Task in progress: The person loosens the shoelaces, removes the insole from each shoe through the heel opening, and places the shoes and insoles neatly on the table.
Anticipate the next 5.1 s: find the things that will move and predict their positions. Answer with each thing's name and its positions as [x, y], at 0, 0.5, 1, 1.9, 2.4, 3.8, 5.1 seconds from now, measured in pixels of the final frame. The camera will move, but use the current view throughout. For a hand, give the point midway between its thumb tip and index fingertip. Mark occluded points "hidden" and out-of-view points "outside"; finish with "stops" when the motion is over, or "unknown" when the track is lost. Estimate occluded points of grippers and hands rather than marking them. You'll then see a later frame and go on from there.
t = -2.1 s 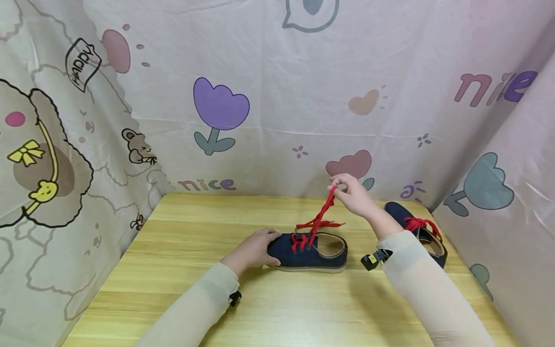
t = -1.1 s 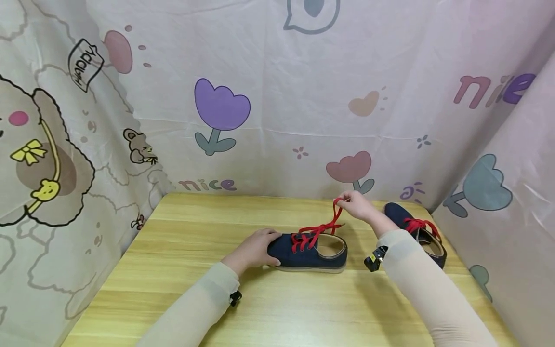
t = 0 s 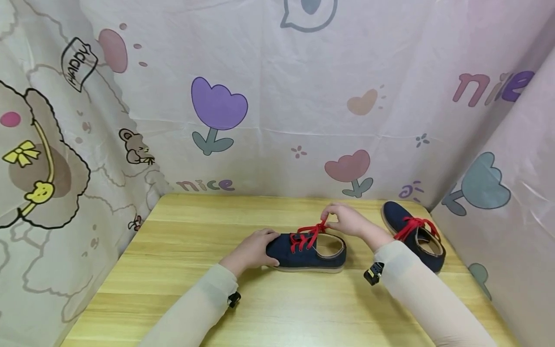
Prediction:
red shoelace: [313, 232] [312, 234] [321, 225] [326, 226] [321, 230] [319, 231] [313, 233]
right hand: [319, 225] [316, 230] [336, 189] [363, 176] [347, 194] [335, 219] [329, 241]

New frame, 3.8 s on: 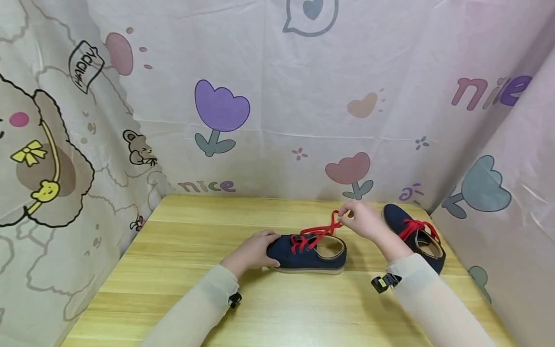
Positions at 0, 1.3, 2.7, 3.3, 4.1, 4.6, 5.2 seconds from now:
left hand: [275, 251] [275, 248] [264, 233] [270, 225] [270, 224] [271, 230] [278, 223]
right hand: [335, 220] [329, 242] [324, 247] [323, 250] [318, 252] [317, 249] [312, 253]

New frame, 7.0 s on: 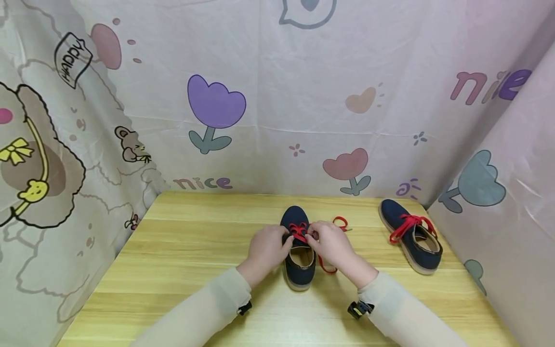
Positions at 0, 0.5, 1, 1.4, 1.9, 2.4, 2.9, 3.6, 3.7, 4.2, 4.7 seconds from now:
left hand: [285, 240] [285, 244] [278, 245] [278, 244] [285, 238] [277, 237] [271, 240] [278, 240] [279, 240] [275, 235] [274, 214]
right hand: [304, 240] [304, 241] [314, 238] [310, 239] [305, 238] [314, 237] [321, 239] [311, 238] [309, 239] [312, 244] [312, 253]

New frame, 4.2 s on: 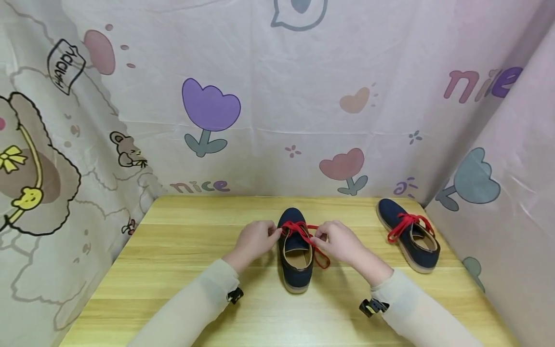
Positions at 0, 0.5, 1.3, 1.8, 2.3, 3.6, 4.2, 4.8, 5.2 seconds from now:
left hand: [272, 237] [271, 216] [277, 222] [274, 227] [275, 217] [269, 215] [268, 221] [261, 230] [260, 232]
right hand: [309, 245] [309, 254] [309, 260] [316, 256] [316, 261] [325, 251] [328, 255] [328, 243] [326, 239]

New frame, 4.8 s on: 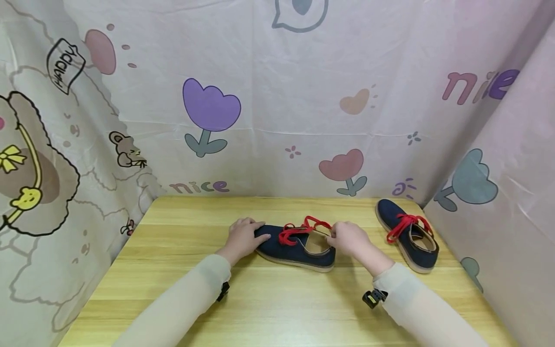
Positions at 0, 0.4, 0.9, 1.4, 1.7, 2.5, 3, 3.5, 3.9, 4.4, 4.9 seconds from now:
left hand: [261, 231] [260, 233] [261, 234] [260, 235] [262, 236] [263, 242] stops
right hand: [328, 243] [326, 240] [327, 240] [327, 239] [318, 233] [305, 245] [307, 247] [304, 245] [307, 240] [309, 231] [304, 233]

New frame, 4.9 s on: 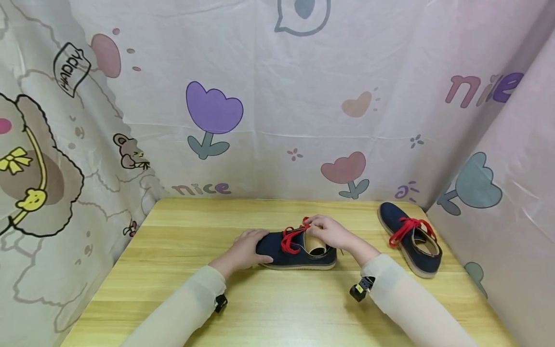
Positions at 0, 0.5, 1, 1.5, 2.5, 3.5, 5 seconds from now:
tan insole: [315, 240] [317, 236] [338, 236] [353, 214] [352, 225] [349, 229] [346, 226]
right hand: [305, 236] [320, 225] [343, 227] [367, 213] [359, 225] [362, 233] [329, 245]

